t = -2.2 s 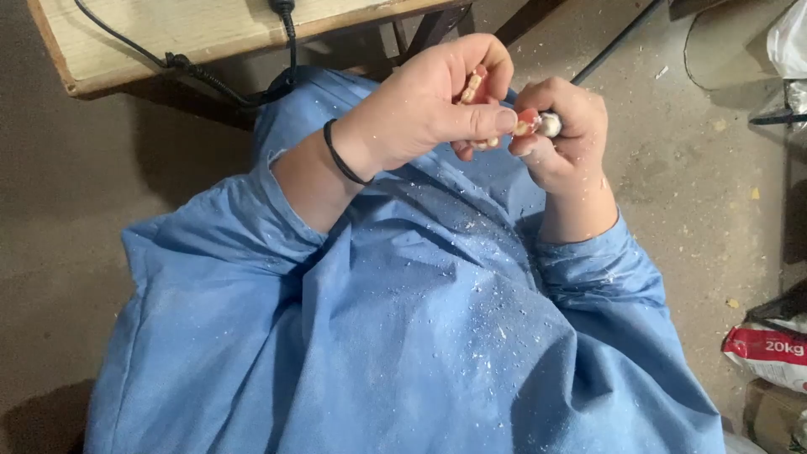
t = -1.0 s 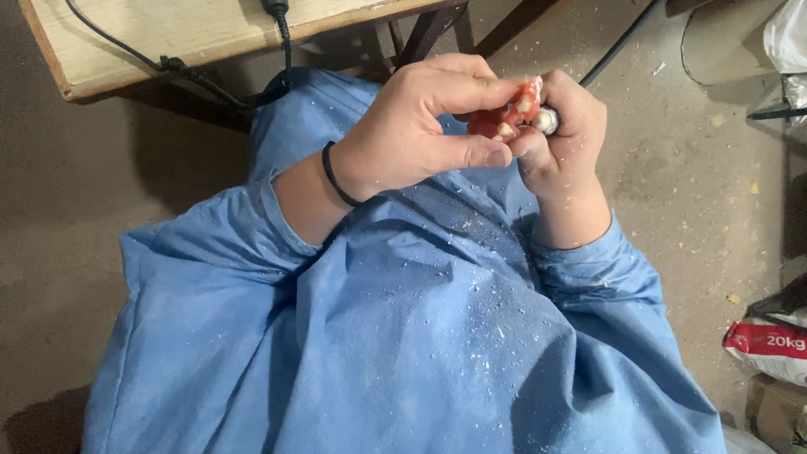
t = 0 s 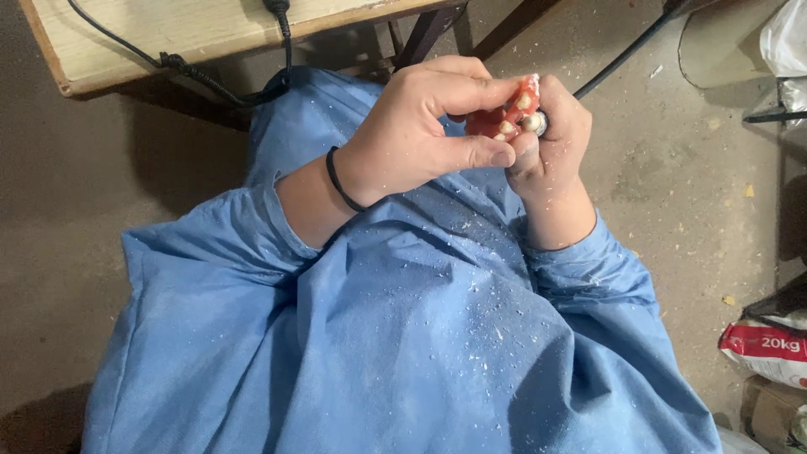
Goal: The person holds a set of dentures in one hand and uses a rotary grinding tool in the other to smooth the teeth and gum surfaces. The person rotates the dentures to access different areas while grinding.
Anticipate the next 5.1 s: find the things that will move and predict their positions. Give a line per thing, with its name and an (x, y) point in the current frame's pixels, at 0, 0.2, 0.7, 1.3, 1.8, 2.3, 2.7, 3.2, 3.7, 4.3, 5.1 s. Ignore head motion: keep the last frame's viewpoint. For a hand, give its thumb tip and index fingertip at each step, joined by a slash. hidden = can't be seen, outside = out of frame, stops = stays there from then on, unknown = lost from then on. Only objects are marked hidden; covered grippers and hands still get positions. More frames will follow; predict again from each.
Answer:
pink denture: (507, 112) (506, 113) (507, 117) (510, 118) (520, 141) (519, 137) (516, 132) (514, 131) (514, 134) (511, 135) (493, 126)
corded rotary grinding tool: (536, 122) (535, 123) (535, 125) (537, 126) (547, 143) (543, 141) (538, 137) (545, 131) (548, 131) (547, 130) (539, 118)
left hand: (519, 154)/(534, 90) (519, 155)/(531, 90) (516, 156)/(531, 87) (519, 158)/(533, 81) (519, 181)/(548, 123) (519, 178)/(544, 124) (521, 168)/(542, 118) (522, 170)/(543, 115) (521, 176)/(541, 113) (512, 180)/(535, 113) (501, 167)/(511, 99)
right hand: (526, 141)/(512, 118) (523, 142)/(506, 115) (524, 146)/(510, 122) (528, 150)/(517, 123) (522, 162)/(525, 134) (522, 161)/(516, 128) (525, 158)/(515, 128) (528, 159)/(518, 127) (531, 156)/(519, 126) (525, 165)/(524, 132) (507, 152)/(529, 124)

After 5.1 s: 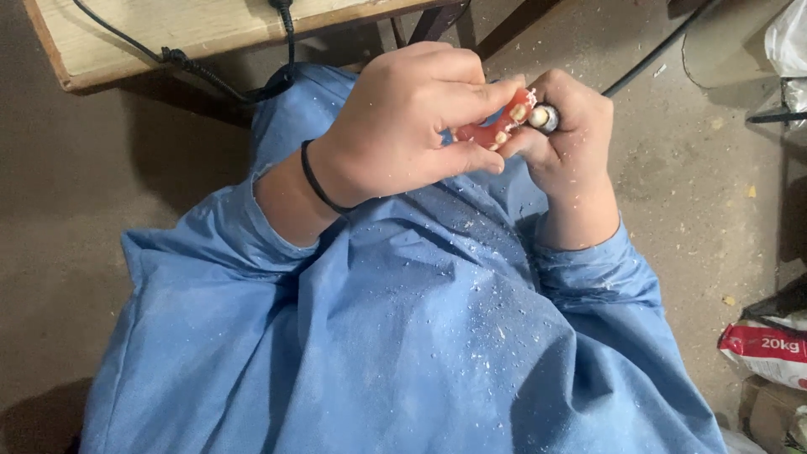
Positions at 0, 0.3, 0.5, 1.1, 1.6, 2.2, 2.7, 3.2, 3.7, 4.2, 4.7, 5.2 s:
corded rotary grinding tool: (545, 117) (539, 117) (535, 119) (541, 113) (541, 124) (542, 124) (525, 132) (524, 135) (525, 133) (529, 136) (520, 137) (513, 139)
left hand: (506, 166)/(518, 97) (505, 165)/(516, 89) (508, 162)/(514, 88) (494, 167)/(517, 94) (491, 159)/(510, 114) (486, 166)/(511, 121) (506, 171)/(521, 114) (507, 179)/(520, 109) (508, 170)/(518, 106) (508, 174)/(521, 104) (499, 174)/(517, 114) (494, 173)/(504, 119)
right hand: (513, 150)/(534, 123) (506, 144)/(533, 124) (506, 140)/(529, 124) (491, 139)/(533, 120) (491, 154)/(522, 126) (488, 152)/(523, 129) (491, 150)/(492, 128) (497, 161)/(496, 139) (498, 145)/(494, 135) (511, 154)/(497, 137) (487, 150)/(490, 138) (476, 156)/(474, 138)

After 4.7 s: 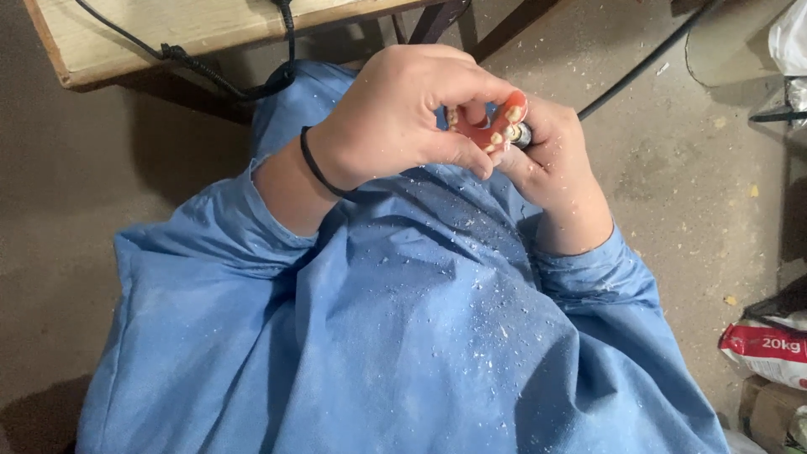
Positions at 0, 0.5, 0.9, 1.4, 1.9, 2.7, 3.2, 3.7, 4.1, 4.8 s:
left hand: (498, 172)/(516, 112) (493, 171)/(503, 117) (499, 174)/(508, 117) (499, 172)/(509, 121) (494, 175)/(505, 117) (482, 175)/(494, 109) (484, 175)/(496, 111) (479, 175)/(497, 113) (481, 174)/(502, 114) (480, 170)/(489, 112)
right hand: (486, 149)/(490, 137) (475, 155)/(473, 136) (486, 152)/(477, 138) (487, 159)/(478, 133) (474, 158)/(466, 132) (468, 153)/(472, 136) (463, 157)/(467, 143) (467, 156)/(471, 135) (469, 158)/(470, 133) (469, 151)/(476, 138)

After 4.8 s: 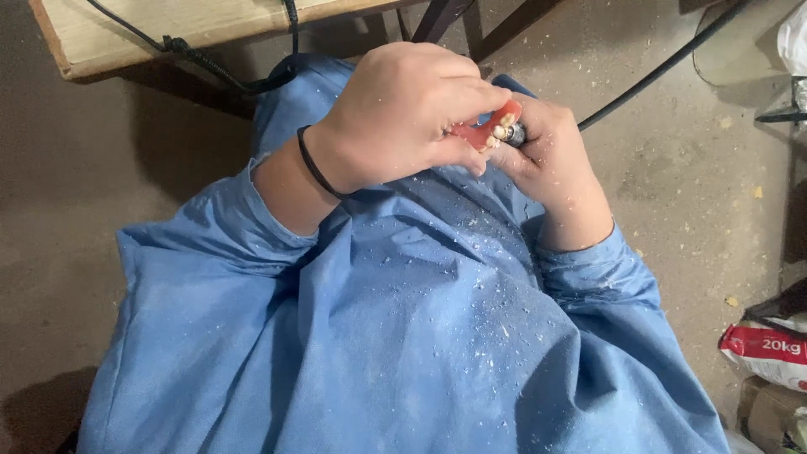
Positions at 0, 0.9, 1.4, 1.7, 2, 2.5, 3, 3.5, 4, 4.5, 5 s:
pink denture: (487, 129) (505, 108) (523, 99) (525, 93) (527, 92) (527, 97) (528, 96) (537, 86) (535, 89) (526, 90) (520, 89)
corded rotary grinding tool: (513, 134) (541, 124) (545, 117) (545, 109) (547, 109) (549, 114) (547, 111) (545, 124) (546, 121) (542, 125) (545, 113)
left hand: (487, 169)/(498, 109) (508, 149)/(529, 66) (527, 144)/(541, 49) (533, 134)/(542, 44) (533, 132)/(539, 46) (528, 142)/(541, 52) (525, 139)/(541, 53) (537, 125)/(545, 47) (541, 133)/(545, 51) (529, 128)/(530, 50) (520, 132)/(529, 49)
right hand: (477, 149)/(483, 135) (510, 137)/(513, 124) (532, 134)/(516, 116) (538, 128)/(510, 91) (537, 127)/(515, 113) (537, 133)/(515, 114) (535, 130)/(515, 115) (527, 147)/(523, 116) (530, 139)/(519, 108) (514, 150)/(518, 111) (492, 145)/(531, 111)

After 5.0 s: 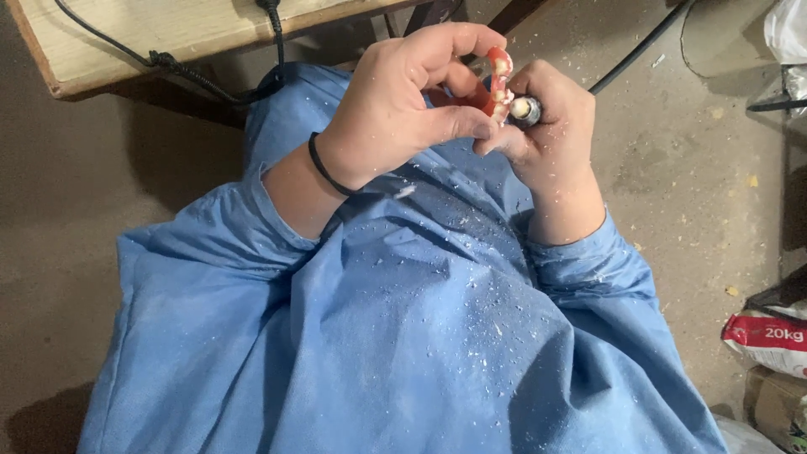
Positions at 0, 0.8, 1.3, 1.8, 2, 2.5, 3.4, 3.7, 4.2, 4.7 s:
pink denture: (496, 88) (496, 102) (496, 101) (498, 93) (508, 89) (515, 112) (505, 124) (486, 103) (489, 100) (489, 91)
corded rotary grinding tool: (526, 111) (525, 115) (522, 115) (518, 124) (536, 116) (552, 114) (529, 129) (546, 123) (556, 118) (570, 117)
left hand: (499, 130)/(502, 49) (502, 144)/(507, 62) (496, 141)/(505, 66) (502, 131)/(502, 64) (507, 133)/(510, 41) (505, 161)/(528, 67) (499, 165)/(516, 71) (490, 129)/(504, 52) (483, 102)/(506, 61) (493, 135)/(502, 28)
right hand: (474, 144)/(513, 109) (484, 148)/(516, 117) (477, 141)/(509, 121) (476, 140)/(504, 123) (500, 129)/(514, 116) (538, 141)/(530, 115) (511, 155)/(508, 126) (516, 144)/(525, 123) (519, 88)/(525, 108) (519, 89)/(531, 106)

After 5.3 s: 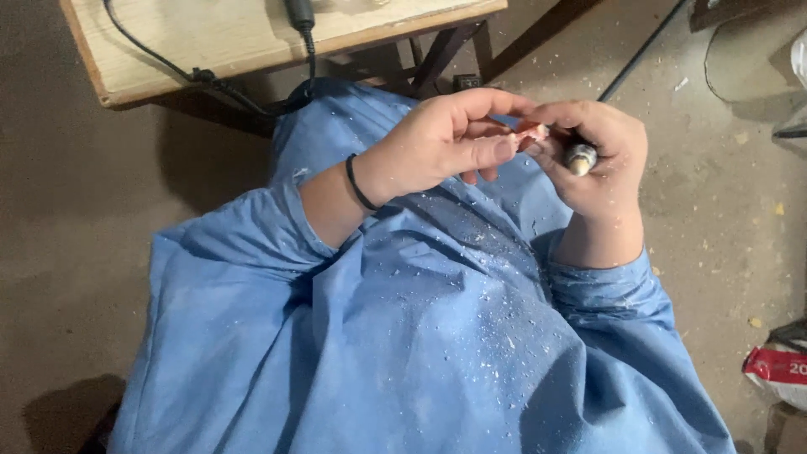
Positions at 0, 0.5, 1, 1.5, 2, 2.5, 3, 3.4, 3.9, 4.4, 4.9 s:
pink denture: (527, 135) (514, 135) (504, 107) (508, 111) (510, 104) (510, 104) (515, 101) (527, 89) (522, 111) (514, 112) (511, 126)
corded rotary grinding tool: (580, 156) (576, 150) (603, 128) (621, 113) (630, 106) (624, 110) (618, 112) (584, 150) (594, 142) (571, 112) (548, 120)
left hand: (515, 150)/(537, 110) (504, 155)/(501, 161) (484, 115)/(497, 122) (475, 121)/(503, 123) (476, 106)/(500, 122) (476, 111)/(502, 120) (481, 120)/(508, 107) (522, 138)/(506, 109) (509, 167)/(539, 62) (505, 154)/(526, 77) (518, 161)/(531, 82)
right hand: (521, 138)/(532, 125) (513, 132)/(525, 113) (548, 123)/(582, 97) (578, 106)/(592, 89) (591, 97)/(604, 87) (585, 104)/(599, 90) (578, 105)/(594, 95) (522, 131)/(533, 128) (527, 128)/(545, 138) (540, 125)/(546, 116) (516, 136)/(532, 127)

